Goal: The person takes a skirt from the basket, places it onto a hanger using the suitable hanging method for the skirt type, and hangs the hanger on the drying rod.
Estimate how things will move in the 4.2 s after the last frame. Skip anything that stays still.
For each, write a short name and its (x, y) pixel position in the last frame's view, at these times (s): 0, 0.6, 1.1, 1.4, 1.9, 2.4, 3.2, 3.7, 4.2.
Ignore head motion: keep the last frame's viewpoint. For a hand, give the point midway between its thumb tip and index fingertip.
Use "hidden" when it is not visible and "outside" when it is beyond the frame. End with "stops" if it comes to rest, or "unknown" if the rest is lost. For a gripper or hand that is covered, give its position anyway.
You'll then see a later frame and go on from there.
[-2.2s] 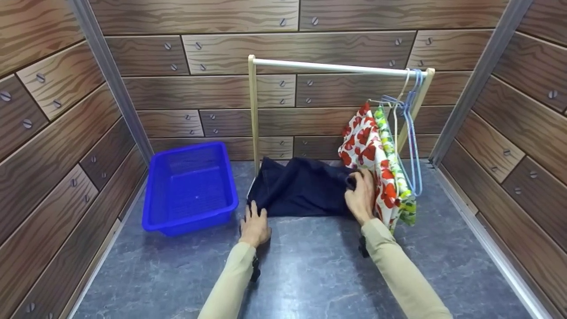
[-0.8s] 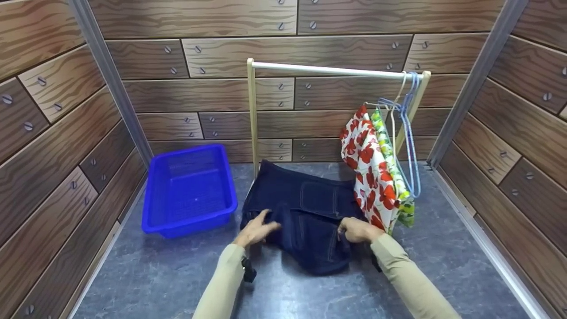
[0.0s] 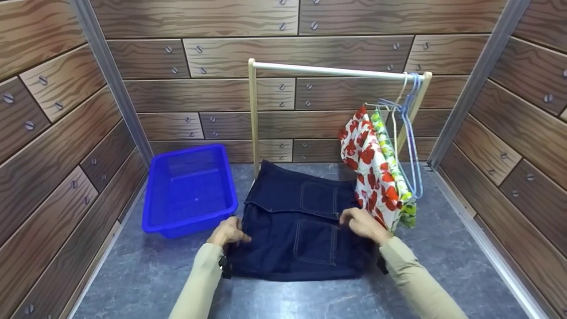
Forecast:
left hand: (256, 238) (254, 241) (248, 242) (248, 237) (280, 233) (301, 248) (301, 252) (299, 256) unknown
right hand: (353, 227) (343, 242) (343, 242) (344, 243) (344, 242) (341, 240) (349, 207) (373, 180) (413, 156)

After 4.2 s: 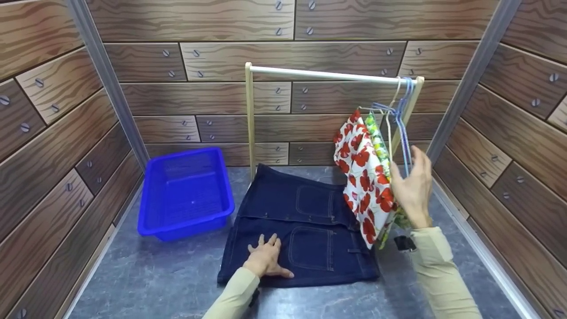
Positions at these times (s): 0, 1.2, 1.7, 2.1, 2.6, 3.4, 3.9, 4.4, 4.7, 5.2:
light blue wire hanger: (404, 142) (411, 155) (412, 175) (410, 175) (409, 180) (391, 176) (362, 176) (347, 180) (342, 180) (359, 185)
right hand: (406, 159) (411, 170) (411, 177) (418, 179) (421, 181) (409, 179) (379, 178) (366, 180) (359, 179) (367, 176)

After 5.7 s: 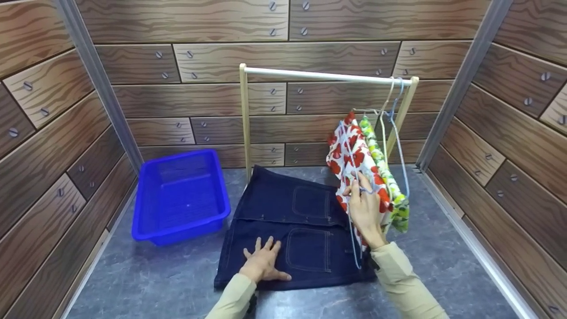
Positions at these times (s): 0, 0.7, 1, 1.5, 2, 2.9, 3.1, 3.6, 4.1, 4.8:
dark blue denim skirt: (292, 229) (292, 229) (292, 229) (293, 229) (292, 225) (277, 217) (275, 218) (280, 222) (281, 225) (282, 228)
light blue wire hanger: (353, 191) (353, 196) (352, 197) (358, 199) (367, 195) (371, 199) (370, 199) (356, 213) (353, 217) (350, 222)
left hand: (294, 260) (297, 262) (300, 260) (329, 275) (320, 253) (282, 227) (284, 227) (311, 241) (326, 242) (343, 260)
right hand: (360, 179) (359, 181) (359, 183) (363, 188) (371, 189) (372, 193) (370, 195) (358, 194) (358, 196) (352, 198)

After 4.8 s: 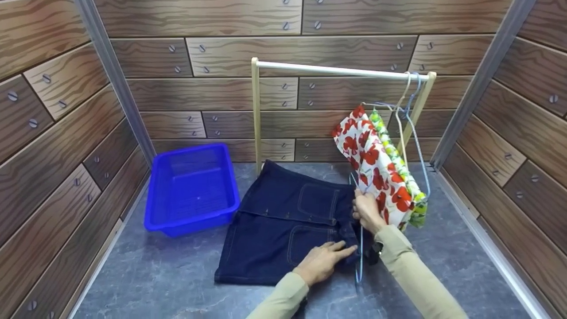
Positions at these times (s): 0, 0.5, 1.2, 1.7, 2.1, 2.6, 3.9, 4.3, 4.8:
light blue wire hanger: (360, 220) (350, 222) (344, 222) (333, 226) (332, 227) (326, 232) (296, 220) (299, 219) (301, 220)
left hand: (351, 257) (358, 264) (350, 232) (340, 218) (343, 209) (334, 213) (308, 201) (311, 204) (314, 204)
right hand: (362, 196) (348, 198) (349, 205) (350, 229) (348, 232) (347, 235) (352, 231) (344, 232) (342, 233)

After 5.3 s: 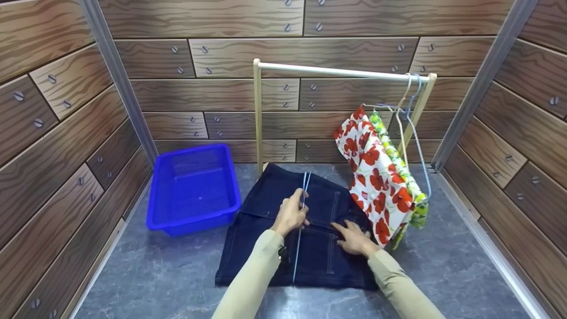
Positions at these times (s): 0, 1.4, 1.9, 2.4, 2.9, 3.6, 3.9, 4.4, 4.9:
dark blue denim skirt: (297, 228) (305, 224) (308, 228) (308, 218) (307, 210) (319, 196) (324, 191) (333, 180) (341, 176)
light blue wire hanger: (301, 221) (308, 191) (314, 182) (320, 174) (320, 168) (338, 154) (343, 149) (354, 140) (364, 136)
left hand: (316, 206) (314, 168) (320, 162) (321, 171) (324, 201) (331, 226) (338, 240) (333, 244) (330, 246)
right hand: (342, 235) (324, 220) (324, 229) (329, 223) (332, 216) (343, 202) (346, 197) (355, 190) (363, 185)

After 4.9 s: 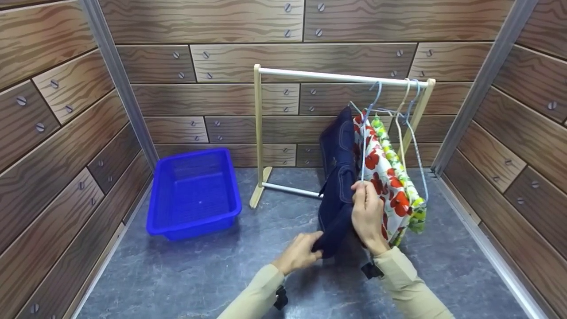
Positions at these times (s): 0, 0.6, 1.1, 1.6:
dark blue denim skirt: (341, 180) (349, 176) (353, 173) (355, 171)
light blue wire hanger: (364, 141) (373, 136) (380, 129) (382, 126)
left hand: (331, 250) (333, 241) (335, 232) (338, 229)
right hand: (363, 189) (370, 183) (376, 174) (376, 167)

